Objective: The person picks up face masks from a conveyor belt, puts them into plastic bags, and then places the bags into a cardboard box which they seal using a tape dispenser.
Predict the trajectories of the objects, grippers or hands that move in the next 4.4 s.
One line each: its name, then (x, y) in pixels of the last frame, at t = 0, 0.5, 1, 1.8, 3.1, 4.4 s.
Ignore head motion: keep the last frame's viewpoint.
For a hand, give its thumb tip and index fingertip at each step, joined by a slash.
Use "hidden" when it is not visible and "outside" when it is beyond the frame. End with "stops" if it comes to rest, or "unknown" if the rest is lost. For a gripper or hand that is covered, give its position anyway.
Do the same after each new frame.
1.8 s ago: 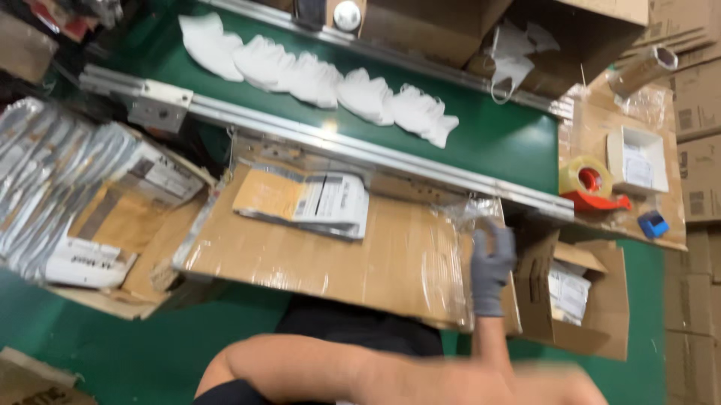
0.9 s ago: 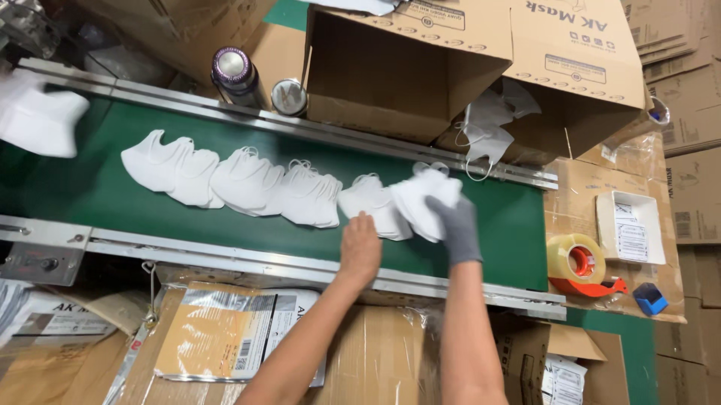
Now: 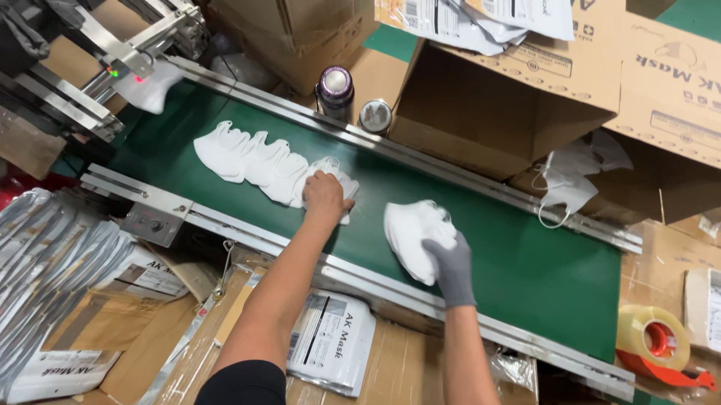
stack of white face masks: (417, 239) (365, 208) (372, 230) (386, 302) (435, 311) outside
white and orange plastic mask bag: (300, 331) (300, 331) (300, 331) (299, 330) (298, 332) (436, 308)
left hand: (347, 186)/(335, 178) (350, 234)/(351, 211) (366, 249)/(346, 218) (299, 306)/(300, 308) (328, 330)/(323, 328) (403, 396)/(382, 378)
right hand: (425, 242)/(436, 227) (387, 226)/(393, 198) (375, 257)/(389, 223) (402, 293)/(403, 277) (445, 305)/(446, 286) (440, 381)/(434, 361)

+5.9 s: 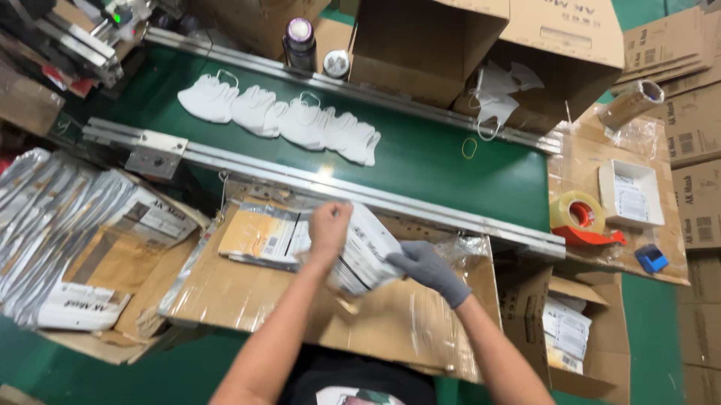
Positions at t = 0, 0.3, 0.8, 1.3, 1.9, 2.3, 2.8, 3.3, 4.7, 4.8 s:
stack of white face masks: (350, 137) (350, 137) (348, 106) (371, 88) (311, 76) (319, 108) (338, 121) (347, 163) hidden hidden
white and orange plastic mask bag: (355, 252) (396, 266) stops
white and orange plastic mask bag: (282, 236) (282, 236) (282, 236) (282, 236) (282, 236) (282, 236) (282, 236) (283, 240) (356, 177) (358, 193)
left hand: (350, 206)/(346, 214) (343, 209)/(338, 194) (328, 120)/(315, 119) (372, 136)/(365, 130) (334, 133)/(316, 108) (321, 138)/(315, 124) (345, 149)/(338, 126) (303, 234)/(304, 233) (353, 202)/(374, 202) (366, 224)/(377, 247)
right hand: (389, 258)/(392, 264) (427, 225)/(437, 226) (345, 121)/(357, 125) (376, 119)/(381, 112) (330, 119)/(337, 103) (337, 139)/(339, 113) (345, 150)/(351, 128) (360, 176)/(364, 166) (364, 196)/(367, 183) (366, 208)/(377, 187)

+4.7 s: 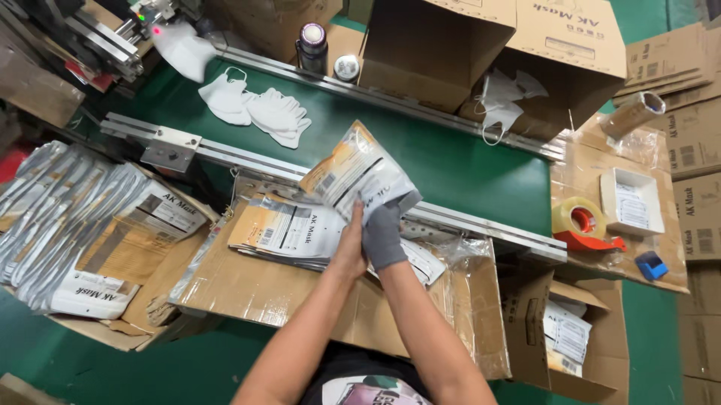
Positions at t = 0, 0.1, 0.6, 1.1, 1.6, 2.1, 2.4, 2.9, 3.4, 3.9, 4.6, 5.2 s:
stack of white face masks: (279, 117) (279, 117) (279, 117) (279, 117) (279, 117) (279, 117) (279, 117) (350, 104) (372, 107) (353, 114) (407, 175) (409, 176)
white and orange plastic mask bag: (359, 180) (361, 194) (335, 236) (347, 244) (400, 273) (424, 275) (404, 238) stops
left hand: (356, 203)/(376, 204) (369, 225)/(379, 247) (344, 199)/(342, 204) (354, 194)/(350, 195) (391, 240)/(379, 240) (380, 255)/(359, 239) (366, 186)/(362, 180) (310, 126)/(292, 119) (321, 121)/(305, 101) (338, 145)/(328, 135) (355, 180)/(335, 154) (357, 178)/(336, 152)
right hand: (366, 198)/(369, 186) (368, 210)/(379, 189) (362, 223)/(374, 208) (368, 266)/(364, 264) (411, 275)/(416, 274) (435, 272)/(443, 269) (412, 193)/(419, 192) (355, 121)/(358, 119) (384, 127)/(387, 120) (359, 134)/(359, 127) (415, 182)/(422, 171) (418, 181)/(425, 172)

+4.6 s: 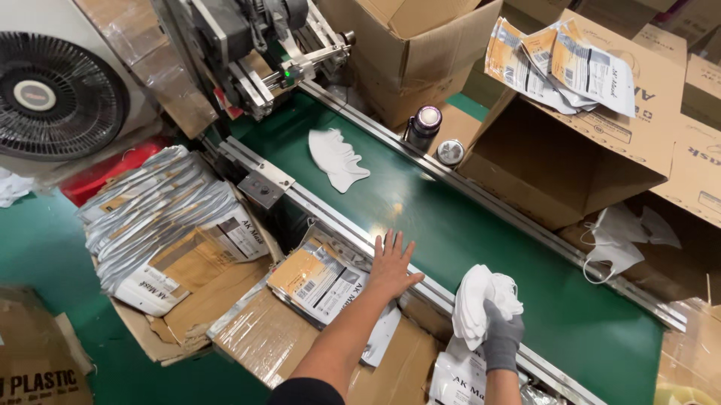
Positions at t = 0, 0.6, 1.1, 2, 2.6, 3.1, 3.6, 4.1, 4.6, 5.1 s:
stack of white face masks: (484, 304) (487, 304) (487, 289) (409, 208) (418, 229) (532, 210) (404, 284) (408, 293) (374, 305) (403, 359)
white and orange plastic mask bag: (328, 288) (328, 288) (328, 288) (328, 288) (328, 288) (328, 288) (325, 293) (330, 287) (326, 293) (393, 288)
left hand: (423, 275)/(411, 239) (426, 275)/(413, 239) (435, 254)/(418, 231) (403, 230)/(395, 207) (401, 254)/(409, 211) (355, 281)/(351, 283) (352, 300)/(351, 299) (356, 284)/(354, 284) (343, 289)/(345, 285) (422, 328)/(411, 325)
right hand: (488, 302)/(500, 291) (492, 301)/(503, 293) (492, 295)/(501, 285) (409, 224)/(412, 205) (414, 256)/(438, 223) (449, 239)/(453, 229) (415, 288)/(414, 277) (417, 299)/(421, 287) (386, 301)/(389, 296) (408, 321)/(407, 317)

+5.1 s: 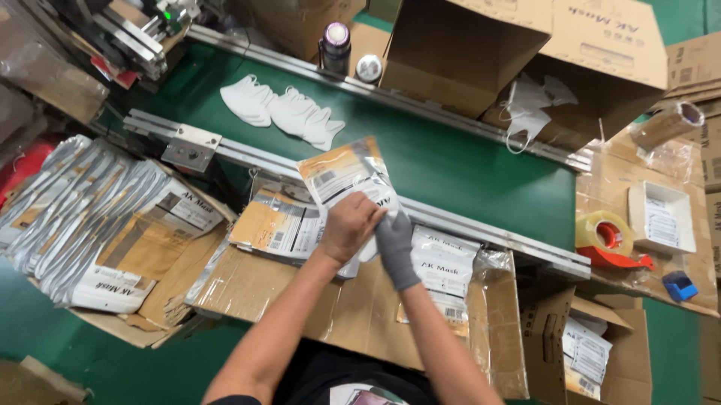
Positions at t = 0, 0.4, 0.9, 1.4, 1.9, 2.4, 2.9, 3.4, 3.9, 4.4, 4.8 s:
stack of white face masks: (306, 118) (306, 118) (306, 118) (306, 118) (306, 118) (306, 118) (306, 118) (373, 98) (397, 114) (392, 111) (423, 171)
white and orange plastic mask bag: (349, 188) (363, 185) (354, 233) (375, 244) (432, 240) (435, 255) (426, 238) stops
left hand: (384, 214)/(374, 215) (362, 212)/(376, 209) (367, 214)/(370, 203) (386, 208)/(376, 207) (393, 205)/(393, 205) (397, 272)/(398, 265) (335, 142)/(333, 141) (318, 116)/(302, 105) (314, 104)/(301, 90) (339, 144)/(327, 129) (372, 184)/(349, 152)
right hand: (374, 220)/(372, 218) (362, 212)/(364, 198) (374, 224)/(374, 212) (384, 216)/(383, 217) (433, 249)/(434, 241) (445, 254)/(451, 254) (421, 169)/(420, 177) (378, 111)/(381, 111) (402, 128)/(405, 121) (402, 138)/(404, 123) (429, 183)/(436, 173)

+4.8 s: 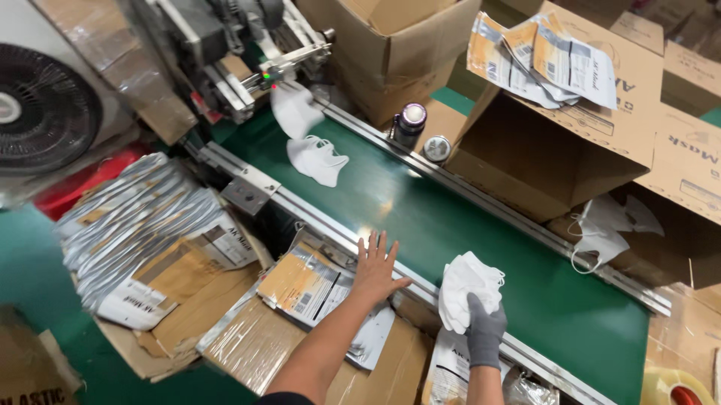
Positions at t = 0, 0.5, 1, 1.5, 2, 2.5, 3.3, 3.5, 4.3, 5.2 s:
stack of white face masks: (470, 290) (470, 288) (473, 293) (468, 258) (395, 200) (369, 211) (405, 230) (397, 243) (417, 248) (403, 296)
left hand: (411, 281)/(395, 241) (411, 283)/(393, 243) (414, 284)/(396, 245) (367, 192)/(350, 168) (392, 211)/(391, 204) (381, 229)/(376, 216) (401, 245)/(384, 214) (398, 258)/(399, 208) (412, 261)/(413, 231) (346, 307)/(348, 306)
right hand: (472, 295)/(481, 285) (472, 292)/(479, 285) (475, 299)/(487, 288) (475, 261)/(475, 257) (448, 219)/(439, 211) (424, 223)/(426, 221) (406, 254)/(419, 231) (395, 258)/(412, 230) (417, 257)/(429, 223) (412, 300)/(416, 291)

